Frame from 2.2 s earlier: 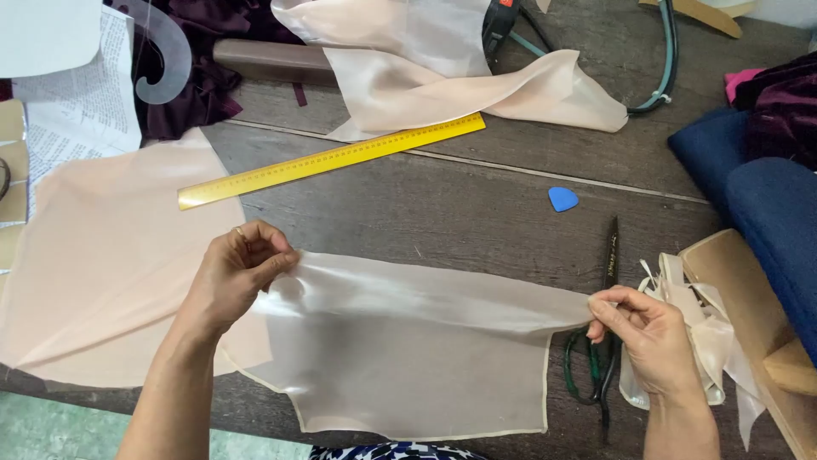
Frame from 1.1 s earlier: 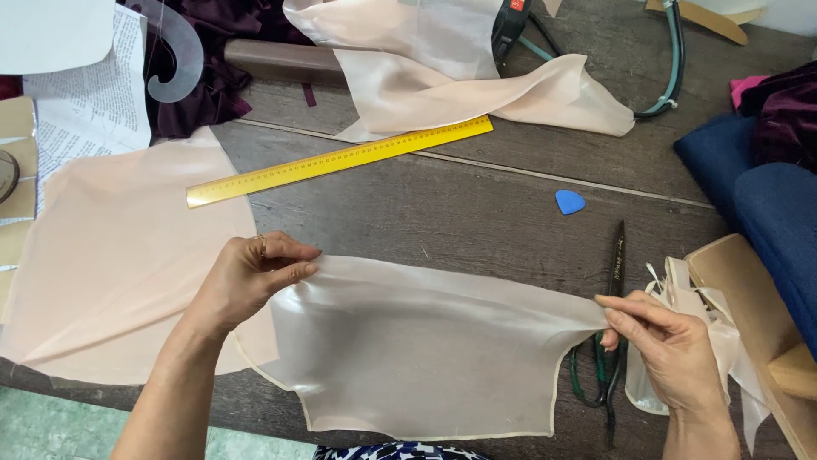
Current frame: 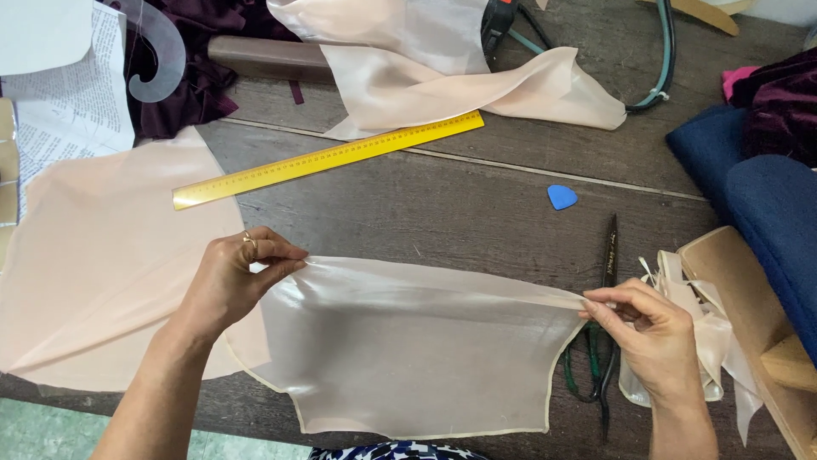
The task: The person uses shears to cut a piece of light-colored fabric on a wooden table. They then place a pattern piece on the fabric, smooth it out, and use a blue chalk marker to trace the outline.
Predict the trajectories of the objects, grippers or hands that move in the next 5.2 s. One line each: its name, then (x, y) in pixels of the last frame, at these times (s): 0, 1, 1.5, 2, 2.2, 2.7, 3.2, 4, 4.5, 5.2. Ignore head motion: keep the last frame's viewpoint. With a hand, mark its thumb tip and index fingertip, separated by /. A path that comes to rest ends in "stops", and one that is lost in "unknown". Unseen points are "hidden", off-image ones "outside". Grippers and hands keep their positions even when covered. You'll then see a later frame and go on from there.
sheer hemmed sleeve piece: (411, 345) (412, 342) (399, 319) (395, 319) (393, 314) (396, 319) (388, 337) (376, 340) (372, 336) (371, 336)
green-handled shears: (605, 332) (605, 332) (605, 332) (605, 332) (602, 316) (606, 317) (678, 311) (694, 379) (662, 395) (641, 390)
left hand: (301, 268)/(304, 258) (299, 254)/(298, 259) (335, 230)/(318, 193) (373, 371)/(364, 299) (359, 357)/(363, 289) (366, 361)/(365, 314) (343, 420)/(358, 401) (538, 342)/(534, 352) (540, 348)/(537, 350) (535, 348)/(537, 350)
right hand: (586, 304)/(585, 297) (591, 295)/(591, 296) (558, 268)/(570, 248) (589, 337)/(612, 316) (594, 350)/(620, 325) (587, 353)/(625, 328) (648, 334)/(649, 327) (727, 427)/(670, 369) (679, 380)/(633, 354) (632, 377)/(635, 386)

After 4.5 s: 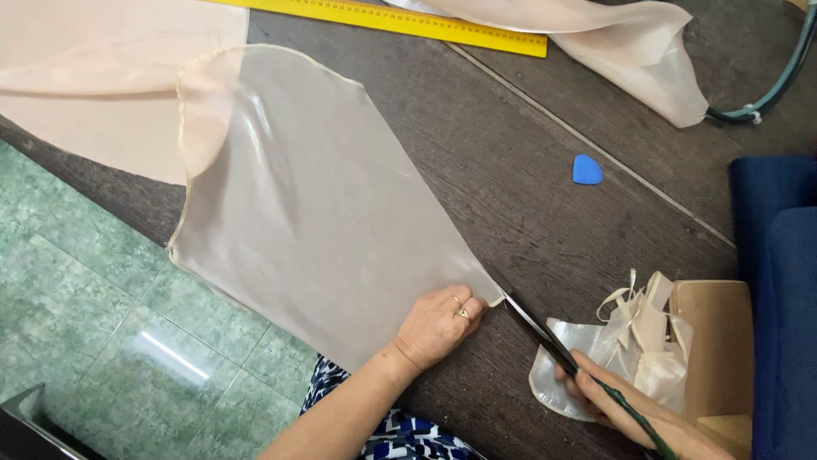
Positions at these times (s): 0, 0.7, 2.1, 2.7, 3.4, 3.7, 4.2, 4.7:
green-handled shears: (572, 368) (556, 361) (558, 362) (557, 362) (534, 342) (532, 340) (530, 339) (522, 331)
right hand: (602, 397)/(570, 356) (558, 375)/(555, 387) (557, 378)/(569, 393) (554, 377)/(571, 390) (528, 346)/(539, 323) (525, 342)/(522, 326) (525, 342)/(518, 331) (528, 344)/(533, 321)

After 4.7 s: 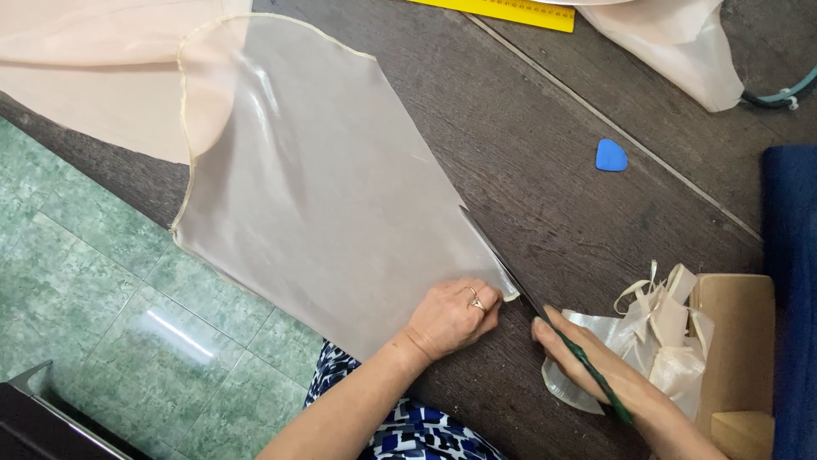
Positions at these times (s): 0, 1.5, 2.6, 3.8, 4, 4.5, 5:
green-handled shears: (549, 322) (510, 279) (491, 252) (470, 221) (469, 218) (465, 210) (453, 195)
left hand: (500, 299)/(491, 303) (504, 313)/(485, 312) (508, 315)/(486, 312) (509, 315)/(490, 312) (507, 316)/(490, 313) (499, 304)/(488, 311) (500, 304)/(486, 313)
right hand: (544, 334)/(548, 310) (495, 271)/(495, 278) (481, 248)/(484, 269) (468, 211)/(473, 243) (455, 207)/(476, 223) (452, 202)/(477, 242) (433, 186)/(459, 192)

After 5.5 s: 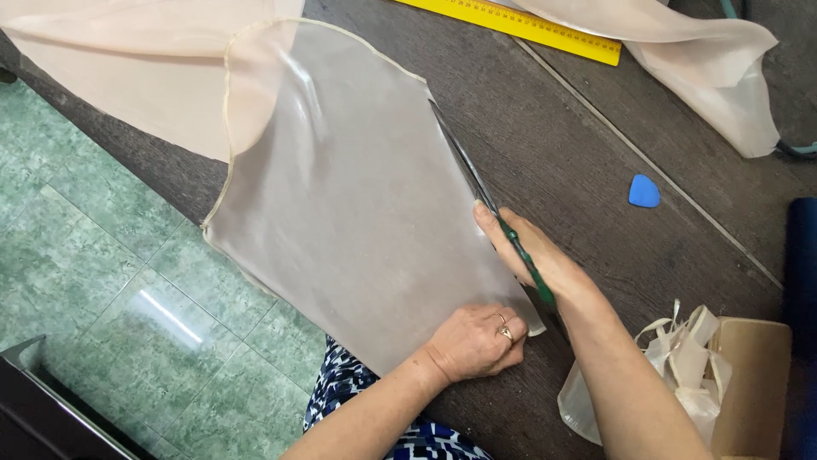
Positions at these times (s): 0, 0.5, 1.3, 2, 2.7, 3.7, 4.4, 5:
sheer hemmed sleeve piece: (357, 204) (358, 205) (355, 206) (351, 209) (353, 208) (364, 221) (376, 227) (382, 217)
green-handled shears: (497, 215) (480, 194) (533, 174) (559, 164) stops
thin sheer fabric strip: hidden hidden (469, 184) (469, 184) (615, 280) hidden hidden hidden
left hand: (523, 331)/(510, 337) (524, 331)/(509, 339) (529, 334)/(512, 332) (523, 330)/(511, 332) (518, 336)/(512, 329) (393, 86)/(395, 54) (356, 54)/(359, 41) (359, 36)/(354, 34)
right hand: (478, 205)/(499, 209) (461, 181)/(468, 213) (509, 182)/(545, 188) (499, 163)/(505, 155) (646, 313)/(645, 315) (504, 326)/(522, 322) (562, 281)/(569, 275) (570, 265)/(590, 262)

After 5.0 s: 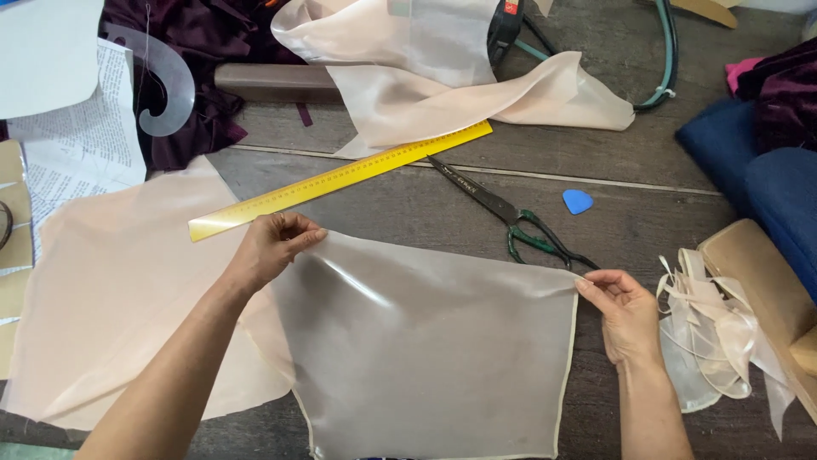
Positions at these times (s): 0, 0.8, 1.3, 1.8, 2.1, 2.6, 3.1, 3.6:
sheer hemmed sleeve piece: (421, 345) (425, 344) (427, 349) (441, 366) (435, 384) (429, 357) (429, 349) (429, 349)
green-handled shears: (509, 213) (509, 213) (509, 213) (509, 213) (509, 213) (509, 213) (512, 214) (675, 256)
left hand: (325, 237)/(319, 236) (326, 234)/(320, 235) (311, 258)/(305, 271) (286, 311)/(279, 326) (314, 295)/(303, 305) (349, 266)/(338, 267) (350, 262)/(341, 265) (320, 210)/(314, 189)
right hand: (576, 284)/(588, 271) (579, 292)/(585, 280) (602, 311)/(607, 306) (621, 360)/(625, 361) (604, 337)/(608, 342) (555, 257)/(572, 251) (504, 226)/(513, 205) (664, 256)/(684, 253)

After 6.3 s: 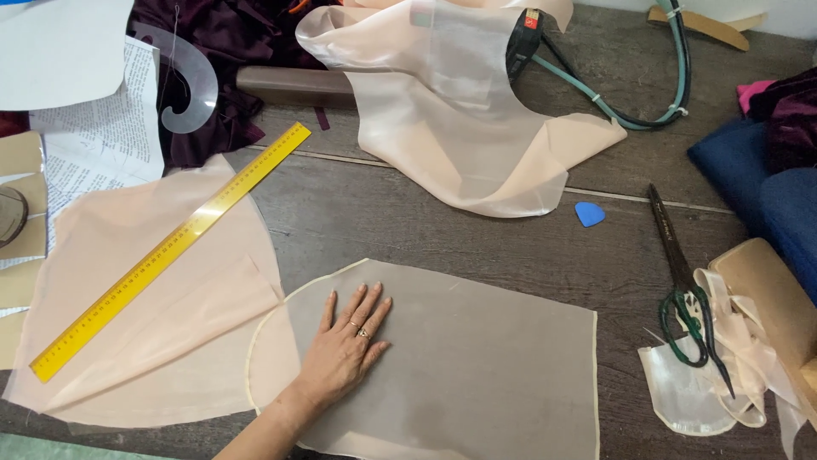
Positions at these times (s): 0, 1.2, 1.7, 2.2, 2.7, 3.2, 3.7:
irregular peach fabric remnant: (453, 128) (453, 128) (453, 128) (459, 102) (484, 78) (463, 158) (458, 159)
blue tailor's chalk: (588, 213) (588, 213) (584, 217) (626, 221) stops
left hand: (388, 344)/(390, 300) (359, 320)/(360, 278) (363, 184)/(347, 164) (375, 147)/(365, 150) (338, 85)/(322, 93) (331, 200)/(336, 206) (351, 230)/(350, 238)
right hand: (796, 268)/(720, 225) (534, 346)/(553, 310) (573, 229)/(585, 205) (547, 193)/(568, 178) (645, 196)/(663, 194) (589, 259)/(584, 260) (587, 260)/(579, 267)

